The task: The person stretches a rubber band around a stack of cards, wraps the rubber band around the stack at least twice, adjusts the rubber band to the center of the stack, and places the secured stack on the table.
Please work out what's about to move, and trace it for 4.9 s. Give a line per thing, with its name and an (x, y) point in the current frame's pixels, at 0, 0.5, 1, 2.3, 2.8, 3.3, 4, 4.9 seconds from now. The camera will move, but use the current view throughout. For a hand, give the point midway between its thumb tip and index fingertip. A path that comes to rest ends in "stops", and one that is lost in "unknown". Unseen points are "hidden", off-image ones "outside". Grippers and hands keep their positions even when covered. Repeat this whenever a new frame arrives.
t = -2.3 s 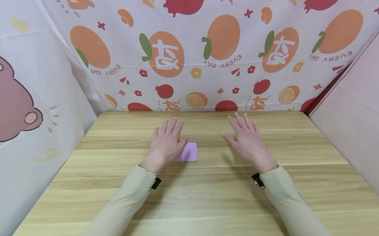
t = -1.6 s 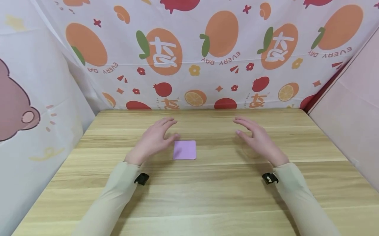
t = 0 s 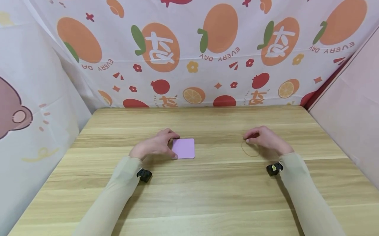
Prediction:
stack of purple square cards: (184, 148) (184, 148) (184, 149) (184, 148) (184, 148) (184, 148) (187, 146) (191, 144)
thin tan rubber band: (250, 147) (250, 148) (250, 148) (251, 147) (249, 139) (248, 132) (236, 130) (228, 131)
left hand: (168, 148) (168, 149) (171, 149) (170, 144) (171, 144) (170, 143) (172, 140) (177, 138)
right hand: (236, 141) (237, 142) (237, 143) (237, 136) (236, 132) (234, 128) (224, 127) (216, 128)

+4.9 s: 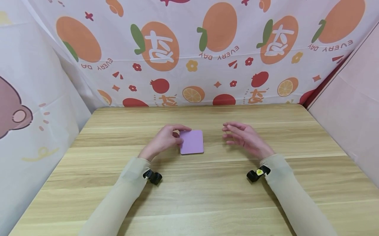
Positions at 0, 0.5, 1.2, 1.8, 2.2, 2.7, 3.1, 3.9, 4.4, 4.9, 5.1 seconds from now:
stack of purple square cards: (191, 142) (199, 143) (201, 142) (203, 139) (200, 134) (197, 128) (196, 125) (190, 121) (190, 122) (191, 123) (193, 123)
thin tan rubber band: (228, 129) (214, 133) (211, 133) (212, 132) (210, 130) (208, 128) (204, 127) (198, 124) (196, 122) (200, 126) (203, 123)
left hand: (176, 137) (184, 137) (186, 136) (187, 135) (183, 135) (179, 129) (177, 126) (172, 123) (173, 124) (175, 124) (177, 125)
right hand: (216, 126) (203, 130) (199, 133) (200, 132) (201, 134) (199, 140) (194, 145) (191, 135) (191, 134) (199, 125) (200, 124)

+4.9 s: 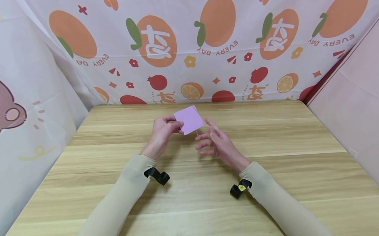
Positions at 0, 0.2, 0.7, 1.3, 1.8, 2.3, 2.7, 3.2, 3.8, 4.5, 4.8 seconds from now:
stack of purple square cards: (189, 120) (191, 121) (189, 121) (190, 121) (191, 120) (193, 124) (197, 127) (199, 132) (204, 137) stops
thin tan rubber band: (198, 123) (201, 121) (197, 120) (198, 123) (201, 126) (205, 131) (210, 133) (213, 136) (213, 141) (213, 140) (212, 137)
left hand: (173, 121) (174, 122) (173, 124) (173, 124) (173, 122) (175, 125) (179, 127) (180, 133) (184, 138) (183, 137) (182, 136)
right hand: (197, 122) (198, 121) (190, 129) (197, 125) (197, 130) (197, 132) (198, 132) (199, 131) (197, 131) (199, 135) (199, 134)

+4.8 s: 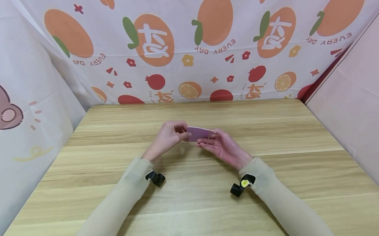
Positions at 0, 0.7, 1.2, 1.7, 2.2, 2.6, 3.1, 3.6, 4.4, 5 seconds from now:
stack of purple square cards: (200, 134) (196, 130) (192, 128) (191, 128) (193, 129) (193, 130) (191, 128) (194, 131) (202, 139) (202, 140)
thin tan rubber band: (210, 136) (205, 128) (202, 125) (201, 126) (202, 127) (203, 128) (200, 126) (204, 130) (210, 139) (211, 140)
left hand: (180, 135) (178, 131) (175, 128) (173, 128) (175, 130) (175, 131) (173, 129) (176, 130) (183, 139) (185, 136)
right hand: (197, 134) (195, 134) (193, 132) (192, 135) (193, 135) (194, 136) (193, 139) (199, 129) stops

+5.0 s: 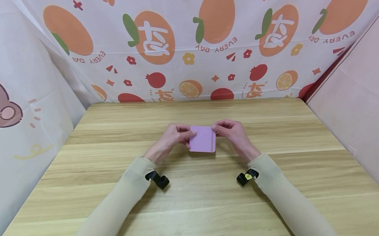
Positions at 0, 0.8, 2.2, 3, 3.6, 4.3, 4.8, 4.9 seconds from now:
stack of purple square cards: (203, 139) (204, 141) (205, 143) (193, 128) (194, 129) (197, 130) (202, 138) (202, 139)
thin tan rubber band: (212, 139) (213, 141) (212, 143) (201, 127) (201, 128) (203, 129) (208, 138) (209, 139)
left hand: (186, 135) (187, 136) (189, 137) (175, 124) (177, 124) (179, 126) (185, 133) (186, 134)
right hand: (203, 127) (201, 127) (200, 130) (197, 136) (195, 141) (194, 138) (200, 125) (200, 127)

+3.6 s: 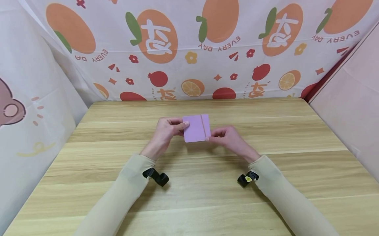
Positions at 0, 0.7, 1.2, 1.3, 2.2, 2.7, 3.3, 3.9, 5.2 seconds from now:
stack of purple square cards: (197, 128) (199, 130) (204, 138) (204, 139) (206, 140) (207, 142) (204, 137) (196, 125) (197, 126)
thin tan rubber band: (204, 127) (205, 129) (210, 138) (211, 139) (212, 140) (212, 142) (209, 137) (201, 125) (202, 125)
left hand: (179, 123) (182, 126) (188, 133) (188, 133) (190, 135) (191, 136) (187, 131) (177, 121) (179, 120)
right hand: (197, 140) (196, 138) (202, 125) (203, 126) (203, 128) (201, 128) (202, 125) (197, 135) (194, 138)

